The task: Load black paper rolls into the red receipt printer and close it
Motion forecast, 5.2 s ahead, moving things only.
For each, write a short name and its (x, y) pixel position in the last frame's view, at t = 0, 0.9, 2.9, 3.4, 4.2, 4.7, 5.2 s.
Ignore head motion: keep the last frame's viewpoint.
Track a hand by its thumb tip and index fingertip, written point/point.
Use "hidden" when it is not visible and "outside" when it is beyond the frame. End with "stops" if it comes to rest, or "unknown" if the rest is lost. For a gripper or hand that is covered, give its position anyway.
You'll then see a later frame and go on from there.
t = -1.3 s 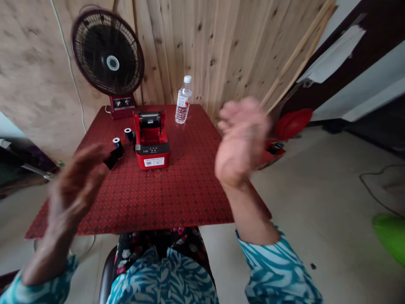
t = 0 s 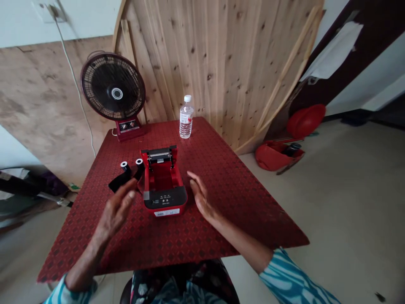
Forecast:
black paper roll: (140, 166) (131, 170) (160, 287) (157, 262) (161, 177) (164, 177) (165, 180)
left hand: (135, 192)/(136, 179) (125, 171)/(121, 164) (165, 259)/(172, 247) (162, 282)/(161, 281) (161, 183)/(151, 186) (164, 183)/(156, 183) (159, 177)/(158, 176)
right hand: (191, 180)/(185, 173) (188, 174)/(182, 171) (168, 285)/(162, 261) (169, 268)/(168, 259) (196, 177)/(190, 176) stops

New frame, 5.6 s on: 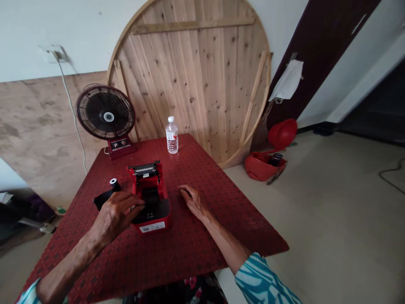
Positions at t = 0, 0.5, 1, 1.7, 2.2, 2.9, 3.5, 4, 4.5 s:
left hand: (142, 206)/(145, 205) (141, 225)/(147, 220) (140, 228)/(146, 220) (130, 219)/(135, 202) (129, 207)/(131, 196) (132, 210)/(134, 191) (132, 211)/(136, 192) (152, 195)/(155, 194) (150, 196)/(156, 190)
right hand: (181, 190)/(175, 190) (171, 171)/(166, 167) (165, 183)/(161, 187) (165, 189)/(161, 179) (168, 186)/(164, 181) (168, 189)/(163, 184) stops

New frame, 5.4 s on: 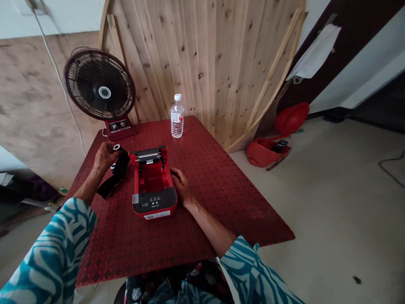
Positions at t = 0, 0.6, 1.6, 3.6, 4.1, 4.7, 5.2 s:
black paper roll: (116, 170) (116, 170) (111, 214) (140, 195) (148, 181) (152, 180) (153, 184)
left hand: (121, 152)/(116, 147) (115, 163)/(115, 157) (105, 210)/(117, 198) (138, 195)/(146, 187) (152, 185)/(155, 177) stops

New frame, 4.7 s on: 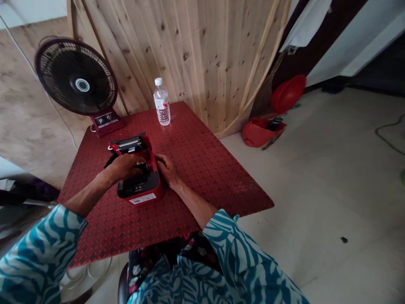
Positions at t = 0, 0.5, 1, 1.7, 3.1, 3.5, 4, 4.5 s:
left hand: (138, 171)/(146, 166) (138, 170)/(141, 167) (136, 175)/(138, 178) (137, 197)/(142, 193) (128, 197)/(125, 180) (117, 183)/(119, 172) (122, 184)/(125, 168) (122, 183)/(123, 167)

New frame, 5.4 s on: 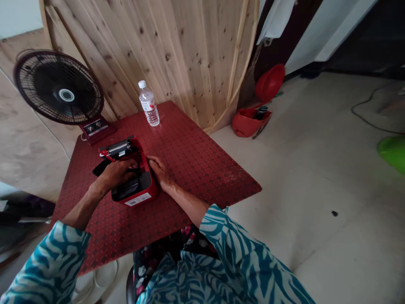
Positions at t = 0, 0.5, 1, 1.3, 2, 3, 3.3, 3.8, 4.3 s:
black paper roll: (104, 161) (104, 161) (104, 161) (104, 161) (87, 159) (132, 171) (133, 174) (132, 175) (129, 175)
black paper roll: (131, 171) (68, 168) (92, 177) stops
left hand: (133, 174)/(137, 170) (70, 169)/(66, 160) (96, 175)/(92, 173) (95, 160)/(94, 157) (87, 160)/(83, 157) (132, 172)/(137, 168) (128, 188)/(128, 179) (130, 199)/(134, 197) (132, 204)/(135, 197)
right hand: (150, 161)/(145, 158) (149, 163)/(146, 158) (150, 162)/(146, 159) (150, 162)/(146, 158) (149, 162)/(145, 158) (149, 162)/(144, 157) (149, 162)/(144, 158) (150, 162)/(144, 158) (143, 146)/(141, 141)

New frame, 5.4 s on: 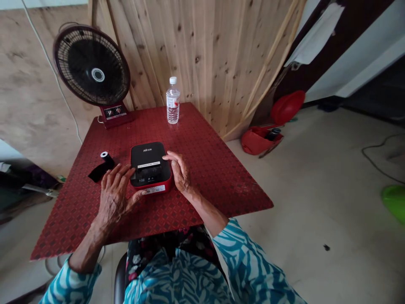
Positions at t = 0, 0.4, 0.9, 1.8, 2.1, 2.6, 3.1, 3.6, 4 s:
black paper roll: hidden hidden hidden (149, 155) (151, 154) (150, 157) (117, 148) (121, 152) (122, 152)
left hand: (141, 189)/(135, 170) (125, 174)/(125, 163) (135, 173)/(134, 160) (135, 172)/(133, 159) (145, 162)/(150, 159) (151, 162)/(154, 159) (114, 152)/(115, 144) (120, 152)/(121, 148) (108, 147)/(108, 145)

